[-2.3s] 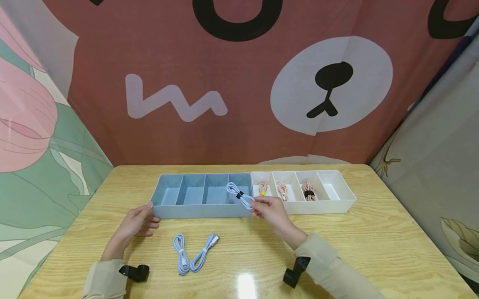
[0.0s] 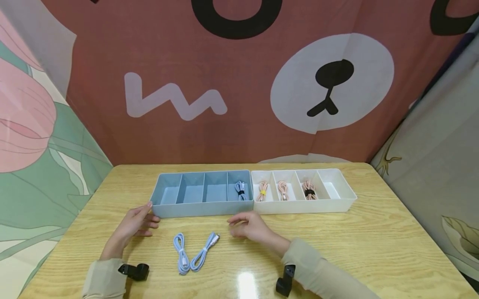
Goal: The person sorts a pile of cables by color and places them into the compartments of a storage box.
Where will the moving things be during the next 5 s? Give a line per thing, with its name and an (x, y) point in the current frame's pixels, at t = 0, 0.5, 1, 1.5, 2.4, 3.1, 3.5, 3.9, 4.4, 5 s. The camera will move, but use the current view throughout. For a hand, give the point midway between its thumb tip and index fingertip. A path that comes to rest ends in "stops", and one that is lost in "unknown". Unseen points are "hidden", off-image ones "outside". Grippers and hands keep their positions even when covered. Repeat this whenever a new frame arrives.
bundled light blue cable: (204, 252) (204, 252) (204, 252) (205, 251) (207, 248) (208, 239) (209, 237) (207, 231) (209, 219) (211, 201)
right hand: (230, 228) (221, 234) (213, 242) (211, 246) (216, 243) (219, 241) (220, 239) (220, 234) (221, 227) (221, 212)

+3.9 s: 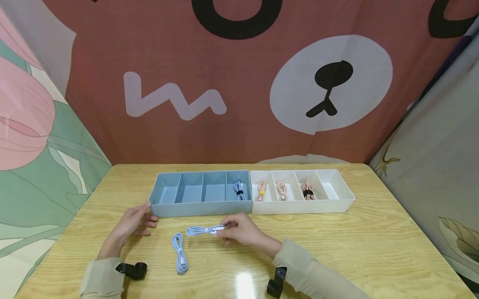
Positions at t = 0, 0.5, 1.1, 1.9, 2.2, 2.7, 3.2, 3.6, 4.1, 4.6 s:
bundled light blue cable: (206, 230) (207, 219) (210, 201) (213, 185) (216, 182) (218, 181) (217, 194) stops
right hand: (218, 234) (219, 226) (220, 211) (220, 194) (222, 190) (222, 188) (219, 186) (220, 186) (216, 191) (209, 199)

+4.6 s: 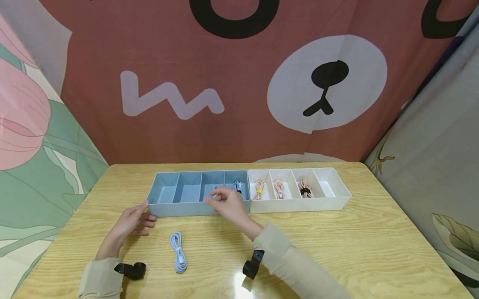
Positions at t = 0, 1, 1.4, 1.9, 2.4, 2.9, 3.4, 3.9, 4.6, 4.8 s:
right hand: (207, 198) (192, 223) (187, 235) (183, 246) (180, 251) (182, 263) (188, 261) (185, 261) (187, 256) (187, 255)

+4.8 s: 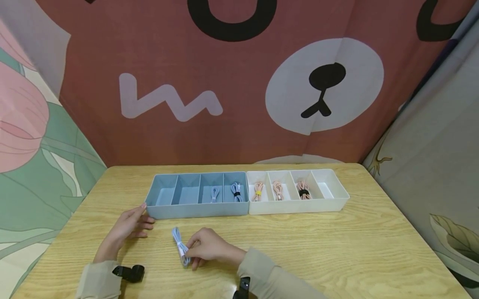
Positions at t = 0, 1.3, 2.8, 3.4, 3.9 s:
bundled light blue cable: (181, 247) (181, 228) (187, 197) (189, 189) (186, 194)
right hand: (186, 257) (188, 237) (192, 203) (191, 194) (191, 194)

